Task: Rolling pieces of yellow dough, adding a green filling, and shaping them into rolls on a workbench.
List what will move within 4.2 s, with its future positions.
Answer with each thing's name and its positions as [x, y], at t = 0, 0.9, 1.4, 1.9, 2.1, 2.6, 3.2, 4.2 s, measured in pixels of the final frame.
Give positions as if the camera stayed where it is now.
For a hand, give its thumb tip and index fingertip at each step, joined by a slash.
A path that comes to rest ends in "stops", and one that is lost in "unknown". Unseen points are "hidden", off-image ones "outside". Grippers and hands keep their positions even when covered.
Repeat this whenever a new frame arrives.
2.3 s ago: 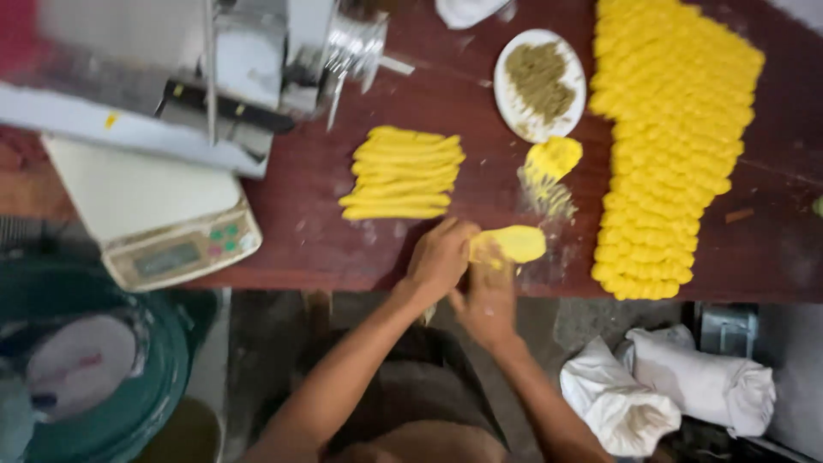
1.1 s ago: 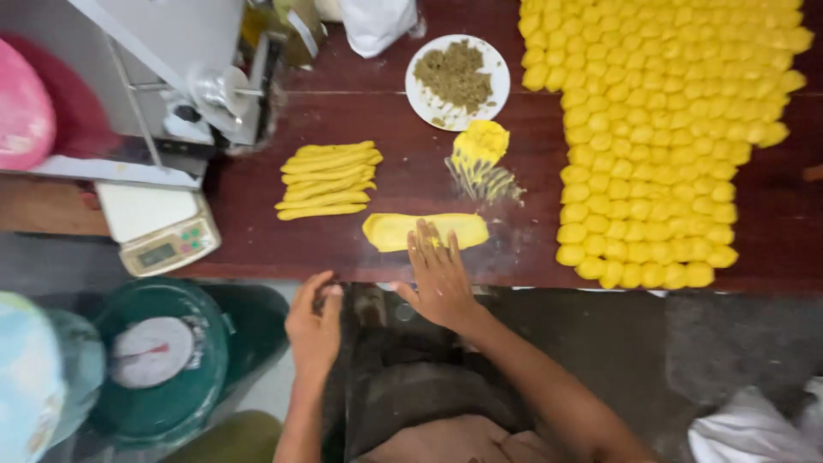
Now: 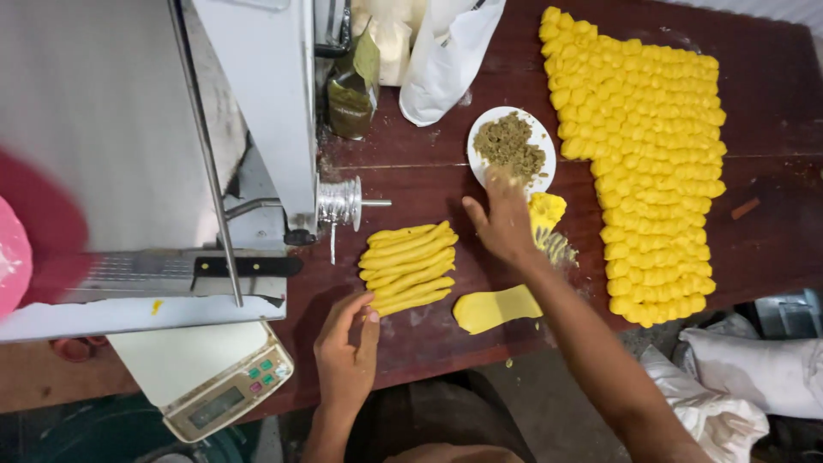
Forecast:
yellow dough piece: [499, 307] [499, 307] [499, 307] [591, 326] [592, 327] [599, 338] [572, 322] [562, 317]
left hand: [375, 318]/[371, 296] [354, 315]/[346, 293] [360, 329]/[355, 313] [516, 405]/[507, 387] [549, 403]/[546, 388] [534, 334]/[519, 303] [514, 343]/[501, 311] [524, 329]/[512, 310]
right hand: [468, 200]/[492, 166] [536, 152]/[504, 165] [530, 249]/[501, 250] [513, 343]/[507, 308] [533, 345]/[529, 310] [547, 354]/[546, 301] [519, 354]/[529, 307] [545, 330]/[542, 294]

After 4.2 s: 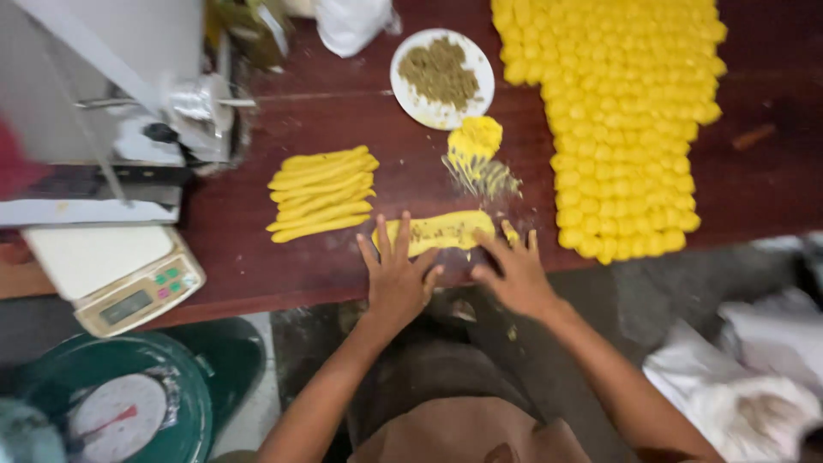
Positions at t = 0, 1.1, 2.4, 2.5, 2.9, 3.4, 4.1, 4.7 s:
yellow dough piece: [435, 233] [450, 244] [449, 261] [452, 251] [446, 241] [453, 240] [442, 247] [457, 268]
left hand: [441, 268]/[433, 250] [393, 232]/[386, 218] [425, 249]/[427, 220] [423, 256]/[431, 232] [438, 252]/[433, 199] [432, 232]/[429, 196] [452, 240]/[437, 187] [441, 277]/[440, 264]
right hand: [473, 274]/[475, 238] [478, 223]/[485, 220] [447, 263]/[450, 203] [456, 289]/[454, 232] [443, 256]/[442, 202] [449, 236]/[454, 188] [452, 239]/[454, 197] [470, 265]/[469, 247]

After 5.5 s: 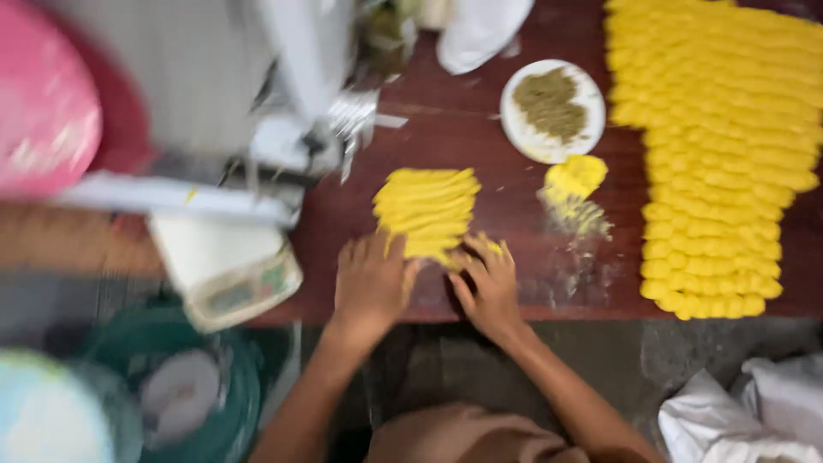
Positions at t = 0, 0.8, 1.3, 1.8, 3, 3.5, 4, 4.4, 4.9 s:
yellow dough piece: [427, 253] [374, 260] stops
yellow dough piece: [624, 114] [624, 114] [624, 114] [624, 114] [614, 113] [571, 190] [516, 281] [517, 284] [478, 330]
left hand: [414, 271]/[400, 245] [803, 352]/[776, 341] outside unknown
right hand: [447, 279]/[451, 260] [584, 245]/[590, 229] [781, 259]/[723, 234] [675, 258]/[668, 236] [701, 306]/[710, 288] [682, 311]/[690, 292] [529, 278]/[527, 267] [532, 275]/[526, 275] [522, 257]/[546, 208]

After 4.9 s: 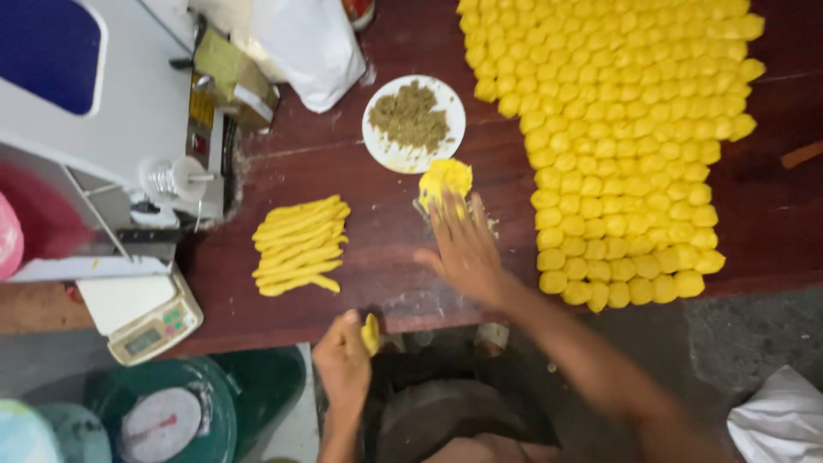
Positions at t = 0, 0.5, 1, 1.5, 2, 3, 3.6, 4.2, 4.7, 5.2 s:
yellow dough piece: [370, 334] [301, 347] [358, 302] [422, 256] [434, 269] [408, 261] [408, 282] [426, 269] [400, 264] [412, 263]
left hand: [352, 318]/[360, 330] [279, 331]/[289, 352] [347, 299]/[350, 310] [408, 272]/[409, 262] [397, 276]/[405, 268] [363, 282]/[363, 272] [355, 291]/[354, 282] [361, 274]/[364, 264] [336, 273]/[338, 264] [347, 266]/[351, 258]
right hand: [418, 256]/[435, 204] [423, 251]/[438, 215] [440, 259]/[448, 227] [419, 307]/[425, 264] [388, 319]/[407, 269] [385, 306]/[407, 258] [355, 345]/[370, 294] [403, 309]/[418, 267] [345, 315]/[350, 277] [354, 339]/[351, 297]

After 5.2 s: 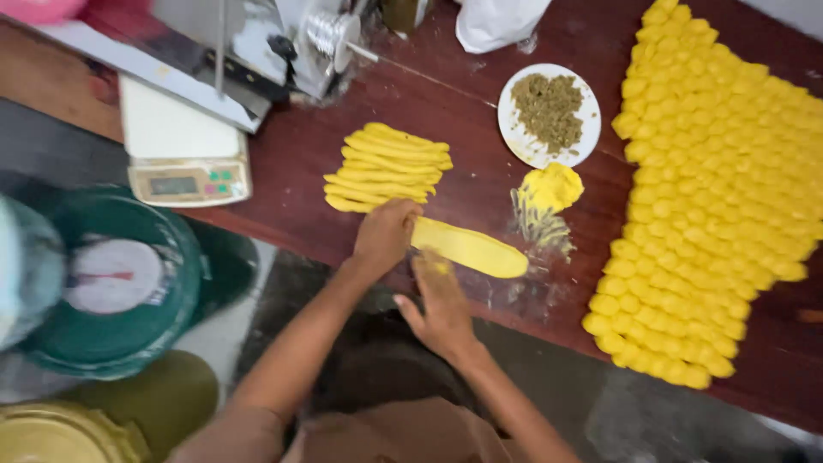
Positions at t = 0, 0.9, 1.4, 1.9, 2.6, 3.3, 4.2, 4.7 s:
yellow dough piece: [468, 247] [459, 232] [472, 246] [452, 249] stops
left hand: [410, 220]/[419, 214] [410, 205]/[419, 195] [408, 226]/[409, 220] [272, 299]/[274, 290] [200, 231]/[205, 223] [309, 293]/[312, 285] [313, 195]/[315, 182] [450, 161]/[445, 153]
right hand: [393, 296]/[409, 255] [362, 264]/[380, 233] [434, 282]/[459, 248] [474, 146]/[527, 117] [478, 140]/[494, 135] [538, 160]/[530, 133] [497, 161]/[502, 131] [514, 175]/[526, 153]

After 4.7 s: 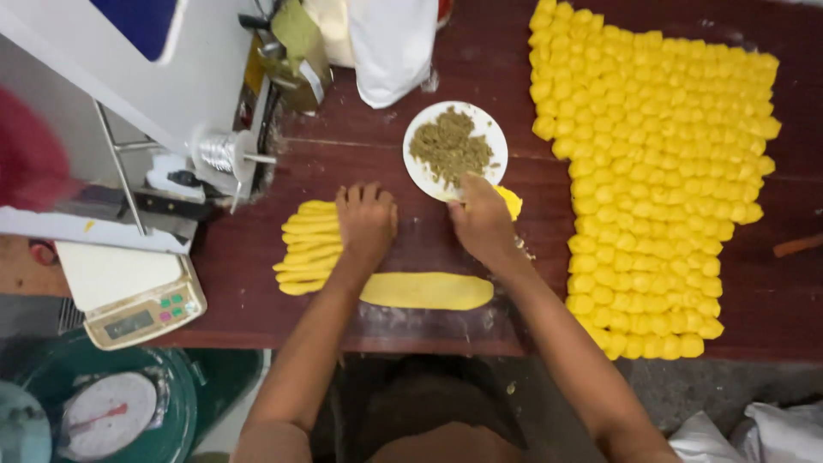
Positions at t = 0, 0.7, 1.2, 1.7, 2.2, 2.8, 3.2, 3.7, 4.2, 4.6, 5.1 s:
yellow dough piece: [427, 291] [427, 291] [427, 291] [427, 291] [425, 287] [419, 287] [430, 274] [433, 278] [430, 282] [419, 272] [441, 285]
left hand: [395, 207]/[388, 201] [406, 228]/[405, 201] [394, 312]/[382, 286] [318, 315]/[313, 298] [334, 341]/[331, 328] [398, 321]/[381, 292] [431, 311]/[404, 270] [437, 324]/[410, 286] [419, 327]/[399, 276] [406, 324]/[387, 276] [443, 319]/[441, 307]
right hand: [455, 204]/[461, 179] [431, 205]/[438, 173] [436, 203]/[445, 201] [443, 231]/[441, 229] [367, 300]/[364, 298] [428, 313]/[416, 292] [457, 305]/[459, 270] [458, 318]/[455, 283] [437, 334]/[468, 281] [422, 358]/[441, 301] [516, 333]/[491, 288]

